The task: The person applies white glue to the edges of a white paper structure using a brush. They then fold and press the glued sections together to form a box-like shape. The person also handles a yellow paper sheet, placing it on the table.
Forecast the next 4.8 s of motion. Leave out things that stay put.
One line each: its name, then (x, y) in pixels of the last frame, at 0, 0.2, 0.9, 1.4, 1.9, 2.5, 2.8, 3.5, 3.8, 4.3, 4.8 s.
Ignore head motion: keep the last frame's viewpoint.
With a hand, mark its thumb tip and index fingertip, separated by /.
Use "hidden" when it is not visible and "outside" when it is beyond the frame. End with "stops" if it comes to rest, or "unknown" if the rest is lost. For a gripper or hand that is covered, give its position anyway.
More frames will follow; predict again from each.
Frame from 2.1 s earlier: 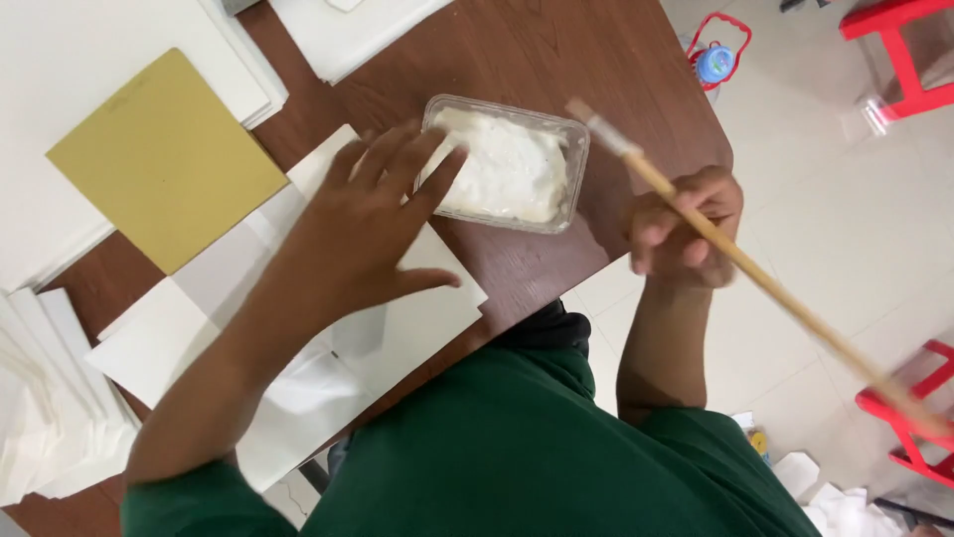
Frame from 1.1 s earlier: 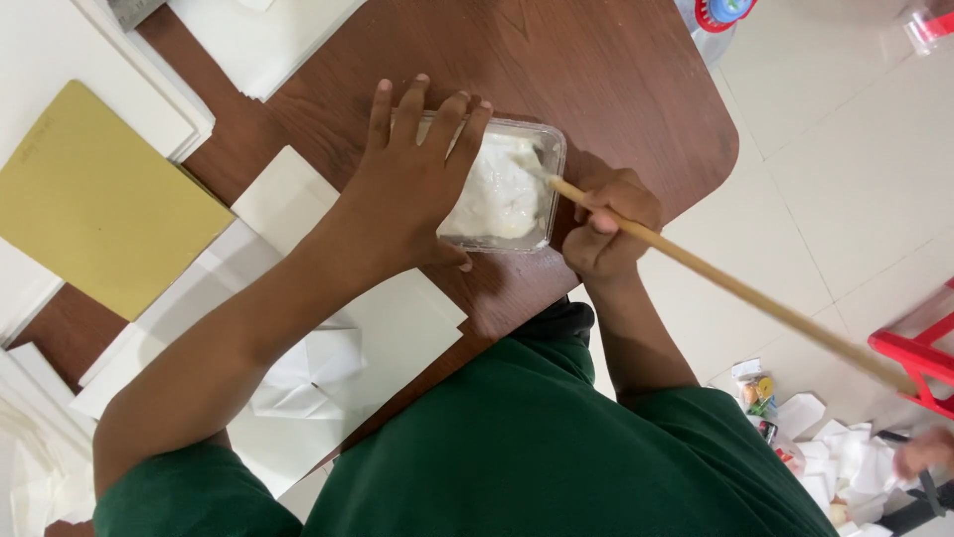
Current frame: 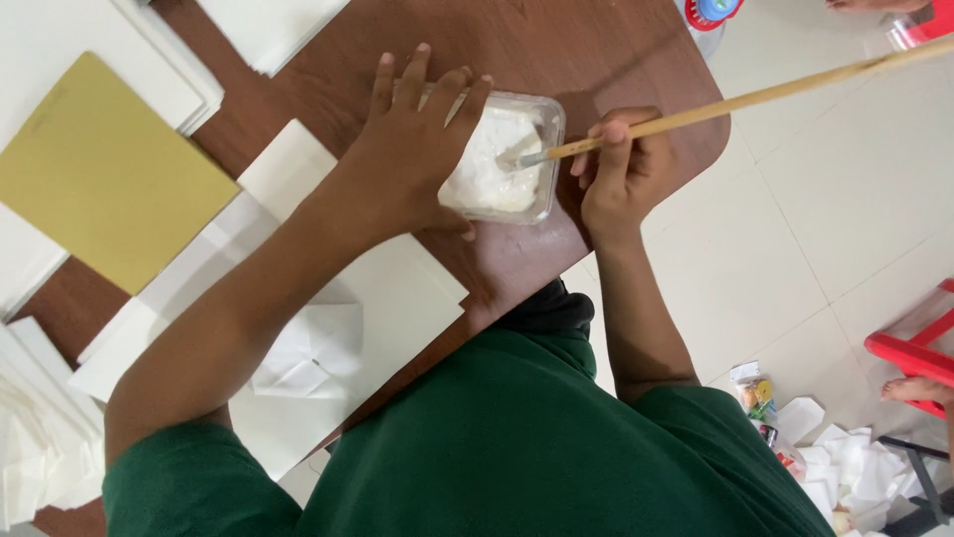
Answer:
wooden glue brush: (730, 104) (673, 108) (467, 344) (440, 417) (414, 400) (440, 387) (391, 358) (412, 377) (446, 375) (393, 314) (482, 428)
left hand: (469, 239)/(484, 80) (460, 239)/(453, 92) (331, 396)/(284, 328) (346, 432)/(274, 339) (348, 428)/(274, 340) (347, 429)/(276, 340) (347, 431)/(275, 341) (346, 431)/(276, 339) (346, 427)/(276, 338) (336, 432)/(273, 336) (339, 430)/(276, 335)
right hand: (619, 123)/(601, 137) (642, 115)/(607, 123) (421, 364)/(407, 346) (353, 422)/(362, 401) (340, 420)/(353, 405) (356, 402)/(354, 381) (333, 410)/(347, 394) (333, 401)/(340, 385) (366, 392)/(388, 380) (344, 359)/(361, 354) (386, 404)/(407, 381)

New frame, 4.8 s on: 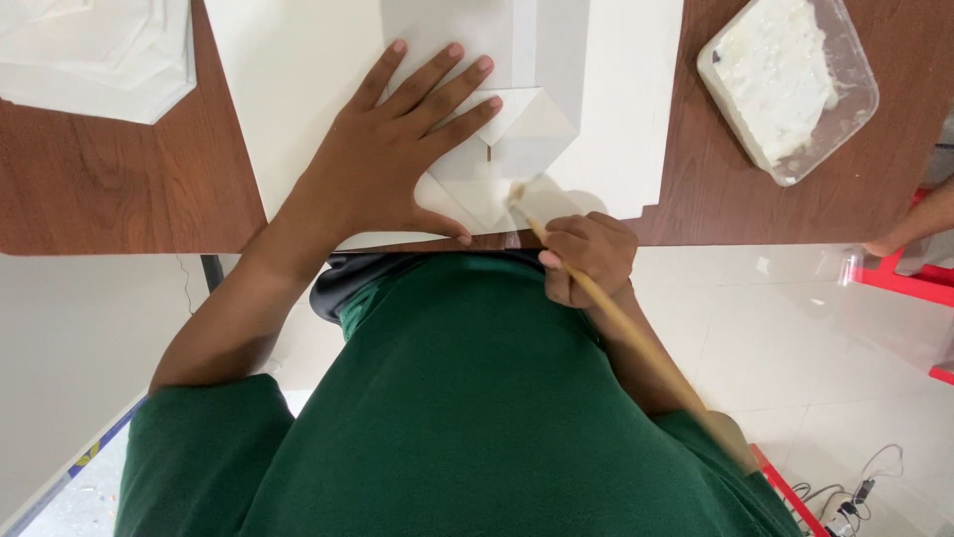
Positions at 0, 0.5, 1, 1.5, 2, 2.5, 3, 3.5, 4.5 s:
wooden glue brush: (634, 331) (663, 299) (646, 266) (690, 229) (657, 280) (662, 236) (682, 223) (676, 243) (781, 232)
left hand: (478, 245)/(501, 99) (477, 242)/(501, 97) (476, 244)/(500, 99) (470, 243)/(500, 100) (481, 246)/(502, 99) (475, 243)/(503, 101) (477, 242)/(497, 101) (472, 240)/(499, 115) (593, 216)/(651, 187)
right hand: (547, 252)/(546, 248) (547, 245)/(540, 238) (528, 223)/(518, 215) (556, 216)/(543, 214) (535, 230)/(534, 232) (530, 216)/(528, 217) (540, 208)/(544, 215) (536, 224)/(537, 231) (669, 208)/(665, 201)

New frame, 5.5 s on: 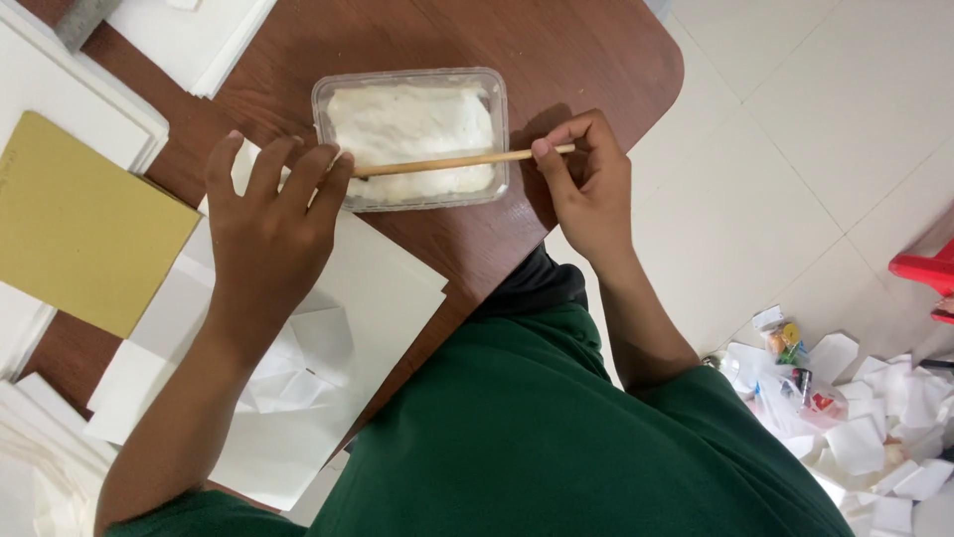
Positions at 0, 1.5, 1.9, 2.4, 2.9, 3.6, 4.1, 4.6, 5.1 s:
wooden glue brush: (425, 164) (427, 99) stops
white folded paper bag: (246, 321) (252, 295) (245, 297) stops
left hand: (322, 155)/(340, 161) (280, 321)/(250, 316) (274, 326)/(251, 327) (270, 327)/(247, 335) (274, 326)/(250, 332) (306, 358)/(251, 337) (306, 327)/(254, 336) (299, 331)/(262, 330) (312, 364)/(281, 333)
right hand: (535, 141)/(549, 149) (350, 367)/(352, 372) (334, 354)/(338, 347) (354, 359)/(344, 351) (303, 348)/(297, 351) (288, 333)/(299, 320) (293, 332)/(291, 303) (309, 349)/(269, 300) (288, 330)/(281, 317)

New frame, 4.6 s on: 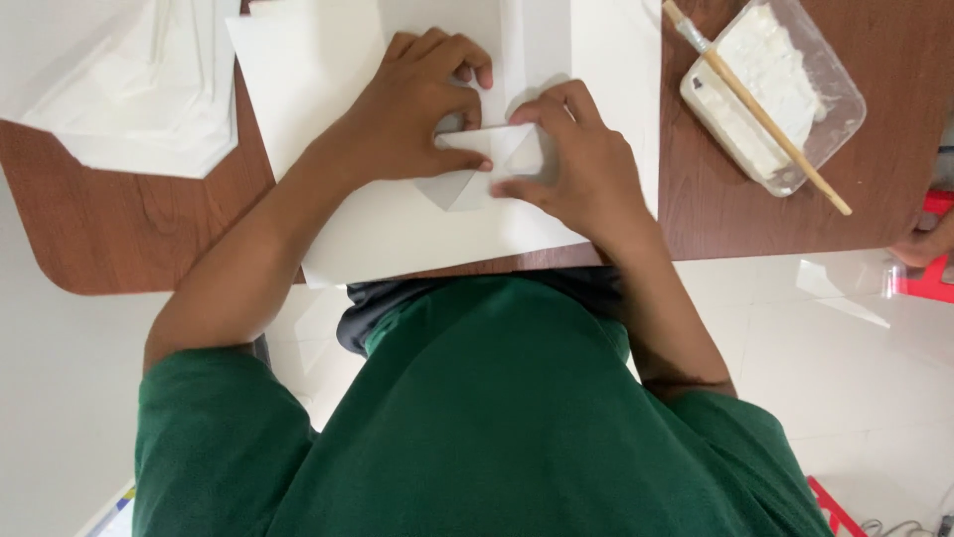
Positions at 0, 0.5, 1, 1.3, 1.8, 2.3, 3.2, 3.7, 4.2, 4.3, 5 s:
white folded paper bag: (480, 97) (481, 97) (479, 93) (478, 90) (452, 128) (418, 136) (714, 77) (715, 46) (662, 22) (634, 20) outside
yellow cardboard template: outside outside outside outside outside (203, 66) (243, 113) (430, 69) stops
left hand: (491, 172)/(467, 141) (466, 207)/(473, 159) (461, 199)/(454, 171) (462, 199)/(418, 130) (340, 159)/(292, 119) (269, 156)/(281, 100) (48, 171)/(48, 80) (404, 24)/outside (427, 102)/(368, 25) (476, 252)/(457, 168) (264, 185)/(286, 192)
right hand: (492, 193)/(517, 125) (502, 162)/(516, 147) (555, 166)/(586, 143) (542, 162)/(579, 137) (590, 178)/(613, 120) (552, 208)/(552, 236) (733, 206)/(694, 250) (682, 217)/(636, 249) (610, 215)/(578, 243) (585, 210)/(558, 232) (380, 166)/(387, 173)

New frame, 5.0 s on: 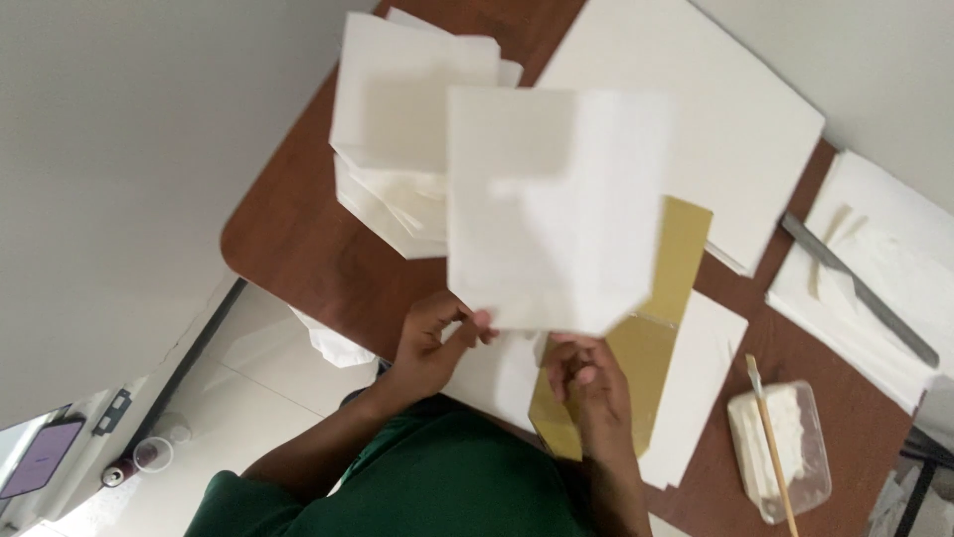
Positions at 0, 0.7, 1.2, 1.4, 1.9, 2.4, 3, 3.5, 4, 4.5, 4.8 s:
white folded paper bag: (555, 209) (426, 131) stops
yellow cardboard template: (634, 328) (634, 328) (629, 306) (632, 309) (636, 311) (649, 297) (662, 297) (703, 289) (674, 279) (667, 275) (675, 266)
left hand: (482, 318)/(486, 328) (465, 321)/(426, 327) (467, 390)/(476, 360) (474, 382)/(475, 367) (492, 362)/(479, 355) (535, 312)/(546, 244) (548, 322)/(540, 262) (527, 315)/(524, 268) (527, 315)/(522, 275) stops
right hand: (583, 367)/(558, 359) (658, 376)/(651, 372) (607, 455)/(617, 431) (607, 453)/(618, 433) (613, 447)/(637, 426) (601, 437)/(640, 407) (644, 442)/(650, 430) (654, 422)/(660, 416) (623, 408)/(641, 382) stops

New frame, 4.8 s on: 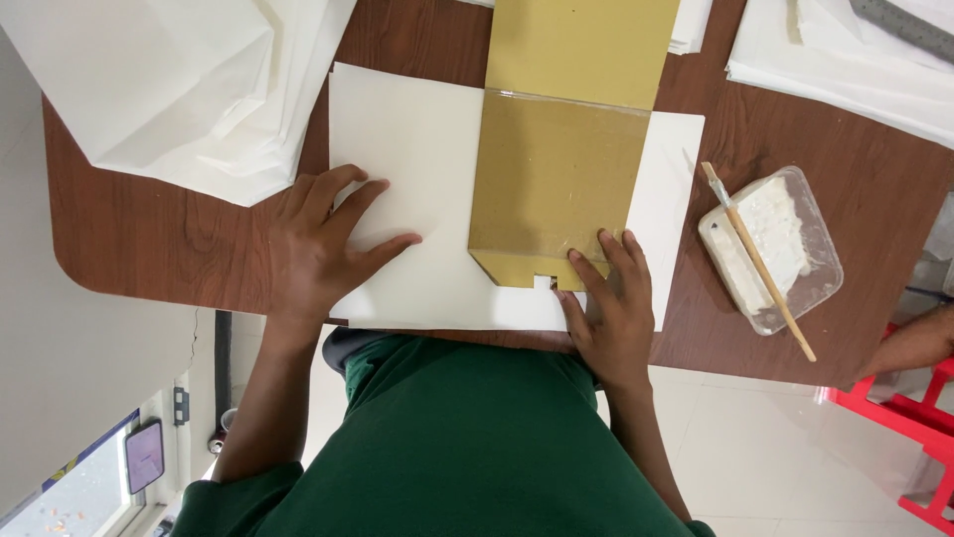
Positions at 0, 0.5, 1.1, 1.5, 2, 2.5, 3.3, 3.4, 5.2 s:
white paper sheet: (484, 209) (485, 208) (492, 211) (550, 213) (541, 217) (539, 225) (538, 217) stops
left hand: (410, 225)/(384, 186) (399, 212)/(376, 189) (400, 234)/(422, 251) (606, 244)/(645, 224) (582, 219)/(614, 193) (545, 263)/(586, 169) (545, 253)/(579, 177) (545, 250)/(577, 180) (524, 276)/(585, 177)
right hand: (561, 285)/(571, 254) (560, 287)/(572, 255) (562, 284)/(574, 254) (557, 290)/(598, 244) (548, 306)/(566, 258) (598, 290)/(607, 248) (646, 297)/(636, 254) (640, 250)/(630, 209) (589, 138)/(598, 146)

